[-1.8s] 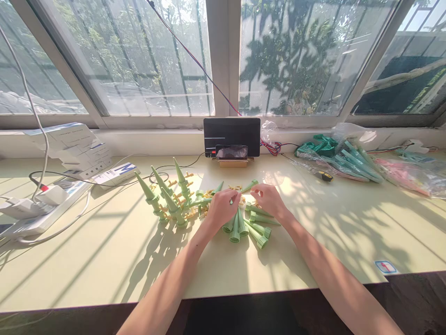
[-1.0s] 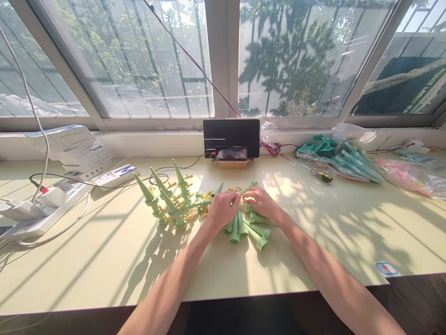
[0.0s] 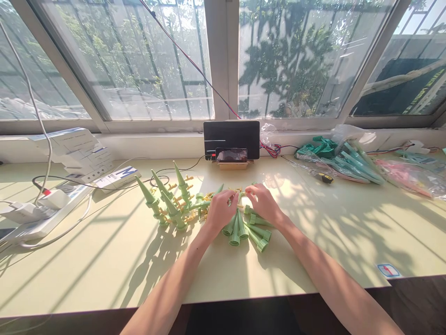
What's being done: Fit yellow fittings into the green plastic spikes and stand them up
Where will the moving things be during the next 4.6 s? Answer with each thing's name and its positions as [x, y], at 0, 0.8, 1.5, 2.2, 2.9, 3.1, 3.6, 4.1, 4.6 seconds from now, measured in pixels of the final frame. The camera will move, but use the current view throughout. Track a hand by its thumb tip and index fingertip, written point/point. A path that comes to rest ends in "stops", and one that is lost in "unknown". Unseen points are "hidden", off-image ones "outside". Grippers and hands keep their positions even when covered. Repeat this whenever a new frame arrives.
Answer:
green plastic spike: [230, 201] hidden hidden [236, 199] [235, 198] [235, 191] [234, 188] stops
left hand: [238, 195]/[238, 202] [238, 194]/[242, 197] [240, 195]/[242, 198] [238, 202]/[237, 204] [238, 199]/[237, 198] [236, 194]/[235, 192] stops

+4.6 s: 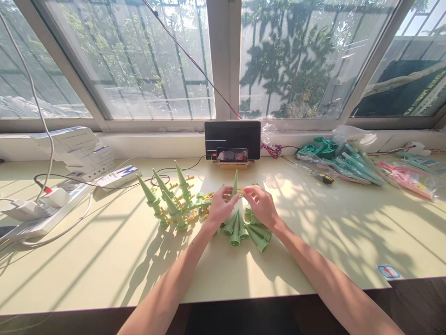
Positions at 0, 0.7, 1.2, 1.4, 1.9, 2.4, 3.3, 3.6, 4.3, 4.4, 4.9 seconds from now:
right hand: [246, 193]/[243, 193] [246, 192]/[244, 196] [246, 191]/[245, 197] [244, 194]/[243, 191] [246, 192]/[245, 200] [244, 195]/[242, 195] [244, 194]/[243, 195] [246, 192]/[247, 202] [245, 194]/[243, 194] [245, 194]/[244, 196] [247, 191]/[248, 202]

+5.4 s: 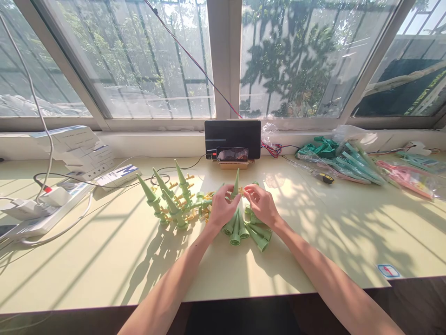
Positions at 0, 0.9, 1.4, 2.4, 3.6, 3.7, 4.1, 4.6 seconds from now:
right hand: [245, 193]/[244, 192] [248, 191]/[248, 200] [249, 190]/[248, 200] [243, 196]/[242, 199] [243, 197]/[242, 201] [244, 196]/[242, 201] [244, 195]/[245, 203] [244, 195]/[246, 205]

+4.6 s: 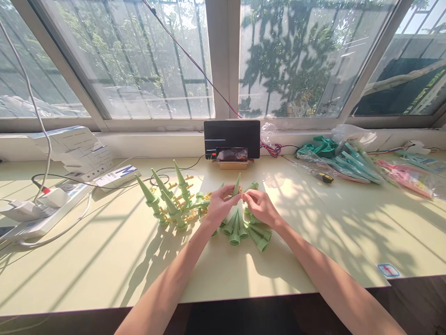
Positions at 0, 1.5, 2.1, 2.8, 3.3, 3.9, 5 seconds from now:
green plastic spike: [236, 187] [235, 187] [236, 188] [236, 188] [236, 193] hidden [154, 169]
small yellow fitting: [242, 192] [240, 191] [242, 192] [242, 192] [248, 190] hidden [165, 169]
right hand: [244, 195]/[245, 205] [242, 197]/[244, 203] [243, 197]/[245, 204] [246, 190]/[245, 195] [254, 183]/[251, 189] [251, 187]/[250, 196] [249, 188]/[250, 200]

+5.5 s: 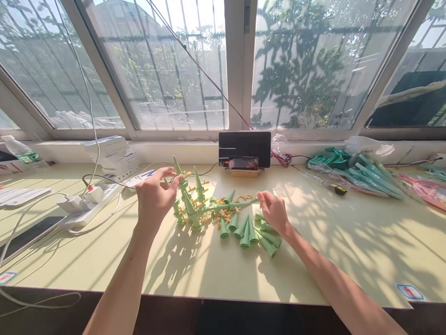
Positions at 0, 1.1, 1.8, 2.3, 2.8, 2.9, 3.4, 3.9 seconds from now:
green plastic spike: [179, 173] [176, 170] [223, 182] [213, 193] stops
small yellow fitting: [187, 173] [181, 165] [227, 179] [208, 183] [207, 184] [207, 184] hidden hidden
left hand: [180, 178]/[175, 172] [184, 195]/[186, 199] [180, 191]/[180, 193] [223, 207]/[222, 215] [243, 223]/[243, 230] [244, 223]/[245, 229] [237, 197]/[239, 199] [240, 203]/[241, 204]
right hand: [258, 194]/[257, 203] [167, 162]/[181, 174] [221, 178]/[224, 186] [213, 188]/[216, 193] [210, 194]/[215, 195] [209, 195]/[214, 193] [250, 190]/[250, 193] [266, 193]/[263, 194]

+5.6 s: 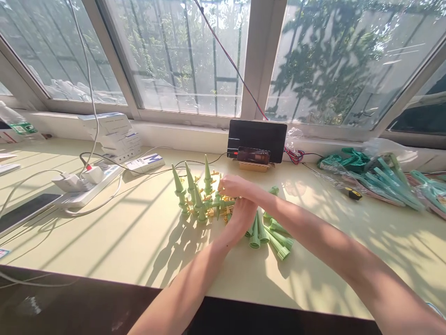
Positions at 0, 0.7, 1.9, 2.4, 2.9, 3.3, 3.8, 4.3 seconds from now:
green plastic spike: [218, 195] [220, 190] [220, 185] stops
left hand: [251, 203]/[256, 203] [248, 205]/[255, 206] [239, 182]/[240, 185] [236, 181]/[236, 184] [257, 195]/[258, 186] [266, 194]/[266, 193] [270, 201]/[269, 202] [272, 213]/[272, 214]
right hand: [221, 192]/[221, 193] [225, 190]/[228, 191] [286, 182]/[286, 184] [280, 186]/[280, 188] [282, 186]/[282, 190] [278, 186]/[277, 194] [275, 188]/[275, 198] [240, 183]/[238, 183]

